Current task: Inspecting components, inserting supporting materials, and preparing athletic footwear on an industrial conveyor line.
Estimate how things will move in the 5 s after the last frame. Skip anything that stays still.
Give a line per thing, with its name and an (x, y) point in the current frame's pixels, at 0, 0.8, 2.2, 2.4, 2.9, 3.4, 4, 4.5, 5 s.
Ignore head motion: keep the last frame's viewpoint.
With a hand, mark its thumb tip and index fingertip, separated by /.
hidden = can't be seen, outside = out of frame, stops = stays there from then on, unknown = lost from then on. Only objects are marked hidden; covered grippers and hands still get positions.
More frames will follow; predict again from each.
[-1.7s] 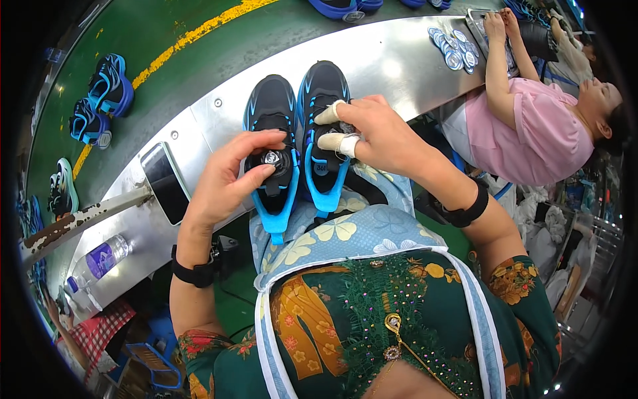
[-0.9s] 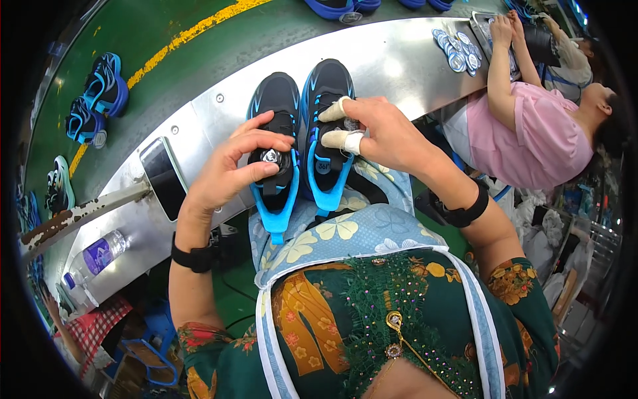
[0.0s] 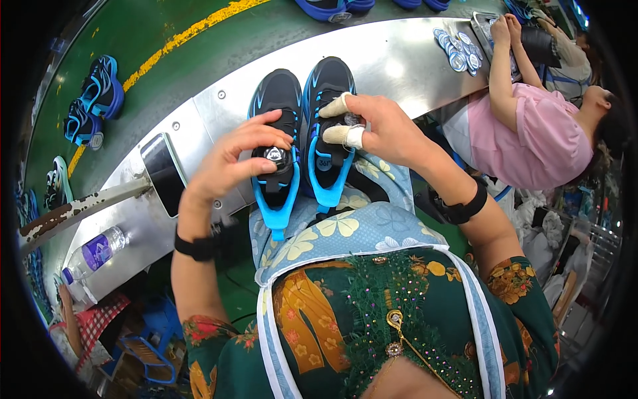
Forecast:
black and blue sneaker: (275, 148) (289, 127) (132, 51) stops
black and blue sneaker: (329, 133) (340, 127) (198, 12) stops
black and blue sneaker: (321, 8) (321, 8) (259, 86) (261, 95) (261, 95) (261, 95) (291, 129) (301, 125) (310, 124)
black and blue sneaker: (359, 5) (359, 5) (334, 90) (342, 95) (349, 119) (346, 113) (353, 123) (353, 123) (360, 116)
left hand: (275, 171)/(284, 150) (331, 178)/(304, 124) (280, 152)/(292, 139) (301, 170)/(314, 153) (312, 147)/(324, 147) (335, 135)/(338, 138) (259, 142)/(260, 143) (297, 156)/(295, 160) (271, 121)/(270, 111)
right hand: (332, 138)/(329, 116) (361, 123)/(347, 109) (385, 92)/(381, 79) (378, 97)/(367, 73) (368, 134)/(337, 118) (353, 132)/(351, 109) (319, 140)/(274, 136) (313, 136)/(284, 121) (375, 132)/(357, 111)

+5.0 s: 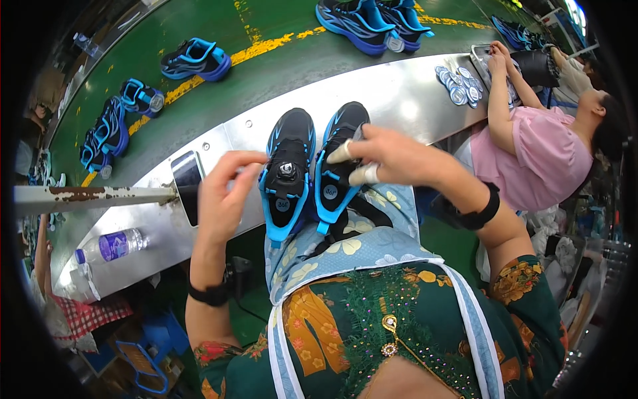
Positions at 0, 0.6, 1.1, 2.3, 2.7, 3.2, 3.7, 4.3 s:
black and blue sneaker: (287, 172) (302, 169) (324, 170) (381, 167) (397, 166) (462, 150) stops
black and blue sneaker: (339, 163) (353, 162) (370, 163) (408, 162) (424, 160) (430, 158) (443, 152) (442, 148)
left hand: (250, 169)/(251, 159) (304, 186)/(307, 161) (315, 185)/(323, 166) (357, 180)/(359, 155) (359, 186)/(367, 152) (409, 193)/(411, 195) (428, 170)/(436, 177) (455, 184)/(455, 192)
right hand: (354, 178)/(336, 158) (350, 164)/(359, 148) (363, 178)/(377, 163) (402, 169)/(409, 151) (416, 175)/(416, 145) (448, 138)/(438, 125) (446, 171)/(435, 154) (460, 150)/(452, 135)

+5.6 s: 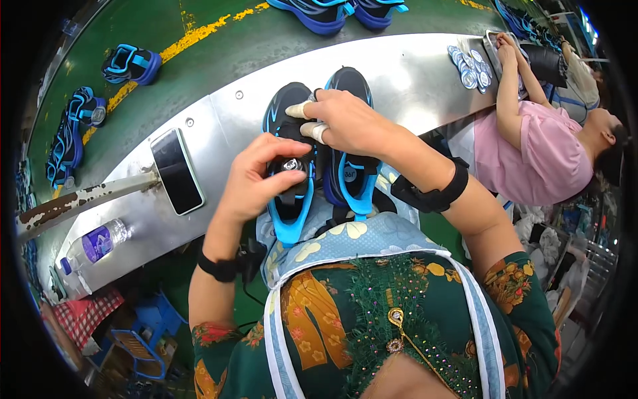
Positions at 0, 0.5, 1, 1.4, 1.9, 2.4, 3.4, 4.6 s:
black and blue sneaker: (290, 162) (296, 157) (307, 150) (308, 147) (311, 143) (316, 141) (286, 90) (169, 46)
black and blue sneaker: (351, 143) (351, 143) (351, 143) (351, 143) (351, 143) (351, 143) (330, 115) (214, 17)
black and blue sneaker: (311, 12) (311, 12) (311, 12) (311, 12) (311, 12) (311, 12) (311, 12) (283, 5)
black and blue sneaker: (376, 10) (376, 10) (376, 10) (376, 10) (376, 10) (376, 10) (376, 10) (335, 5)
left hand: (295, 178)/(299, 143) (305, 179)/(316, 144) (316, 181)/(292, 126) (324, 178)/(295, 122) (318, 173)/(297, 118) (319, 169)/(297, 114) (277, 135)/(291, 92) (324, 32)/(324, 13)
right hand: (306, 131)/(293, 111) (312, 126)/(299, 107) (304, 171)/(298, 148) (315, 162)/(304, 138) (317, 162)/(312, 142) (316, 155)/(308, 134) (370, 125)/(359, 114) (368, 155)/(362, 146)

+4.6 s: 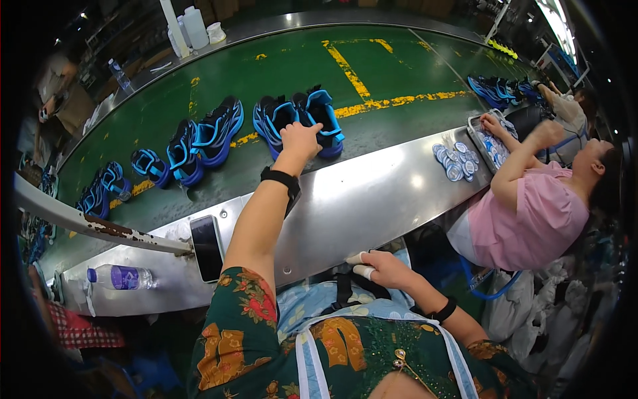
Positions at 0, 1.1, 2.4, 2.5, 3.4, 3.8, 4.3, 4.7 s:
black and blue sneaker: (276, 125) (285, 211) (301, 221) (301, 221) (309, 223) (310, 223) (317, 224) (321, 225)
black and blue sneaker: (319, 122) (334, 233) (341, 245) (341, 245) (351, 230) (354, 231) (362, 228) (369, 230)
left hand: (318, 147)/(317, 127) (317, 262)/(316, 263) (276, 224)/(275, 230) (274, 222)/(273, 228) (295, 227)/(297, 228) (322, 228)/(317, 209) stops
right hand: (357, 270)/(352, 261) (350, 253)/(327, 240) (315, 226)/(292, 214) (315, 226)/(292, 214) (349, 238)/(350, 224) (348, 236)/(353, 223) (364, 236)/(364, 222) (376, 239)/(367, 222)

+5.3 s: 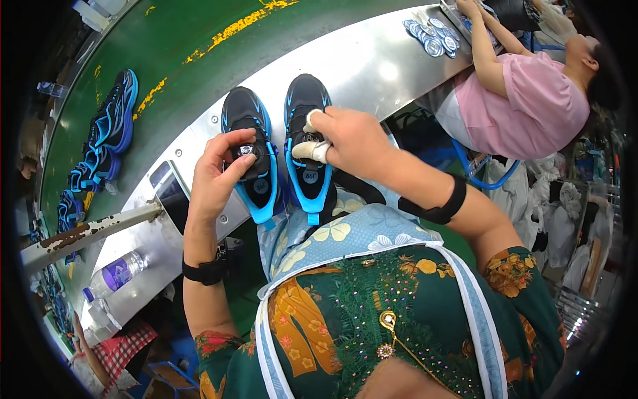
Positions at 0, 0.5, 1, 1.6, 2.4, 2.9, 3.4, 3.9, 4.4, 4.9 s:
black and blue sneaker: (250, 153) (256, 151) (265, 147) (280, 146) (299, 144) (304, 139) (308, 137) (320, 127) stops
black and blue sneaker: (308, 146) (315, 143) (329, 139) (338, 138) (353, 133) (360, 129) (371, 118) (371, 118) (382, 117) (389, 113)
left hand: (252, 160)/(251, 135) (261, 158)/(260, 140) (270, 153)/(261, 120) (290, 148)/(284, 110) (316, 152)/(311, 110) (312, 161)/(310, 105) (320, 162)/(284, 134) (327, 185)/(316, 156) (399, 174)/(382, 127) (403, 123)/(415, 131)
right hand: (303, 151)/(315, 128) (313, 159)/(316, 131) (335, 129)/(328, 112) (346, 113)/(340, 105) (362, 114)/(354, 106) (366, 113)/(355, 96) (316, 149)/(311, 131) (411, 116)/(387, 90) (422, 125)/(413, 97) (420, 122)/(410, 102)

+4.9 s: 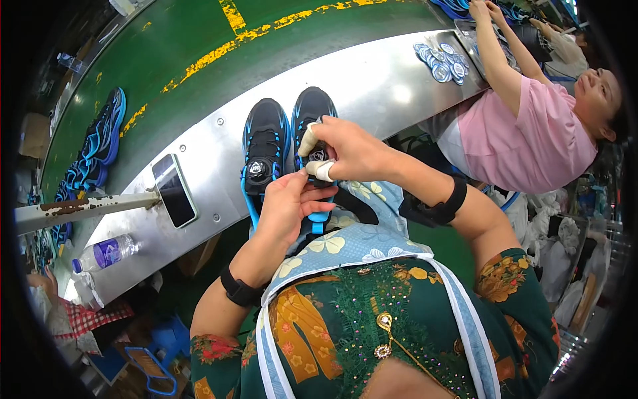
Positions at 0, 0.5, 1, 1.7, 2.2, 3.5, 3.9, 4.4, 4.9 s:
black and blue sneaker: (264, 162) (264, 162) (264, 162) (267, 134) (201, 93) hidden hidden hidden hidden
black and blue sneaker: (315, 153) (320, 151) (327, 149) (313, 141) (235, 97) hidden hidden hidden hidden
left hand: (303, 168)/(320, 173) (307, 161)/(322, 168) (315, 161)/(329, 165) (292, 175)/(262, 123) (191, 105)/(194, 74) (292, 140)/(281, 123) (371, 175)/(360, 182) (371, 191)/(359, 190) (312, 180)/(300, 149)
right hand: (312, 169)/(305, 152) (330, 167)/(314, 150) (347, 168)/(328, 142) (336, 176)/(331, 137) (356, 156)/(346, 146) (343, 138)/(330, 126) (380, 196)/(359, 182) (383, 209)/(356, 207) (374, 102)/(367, 89)

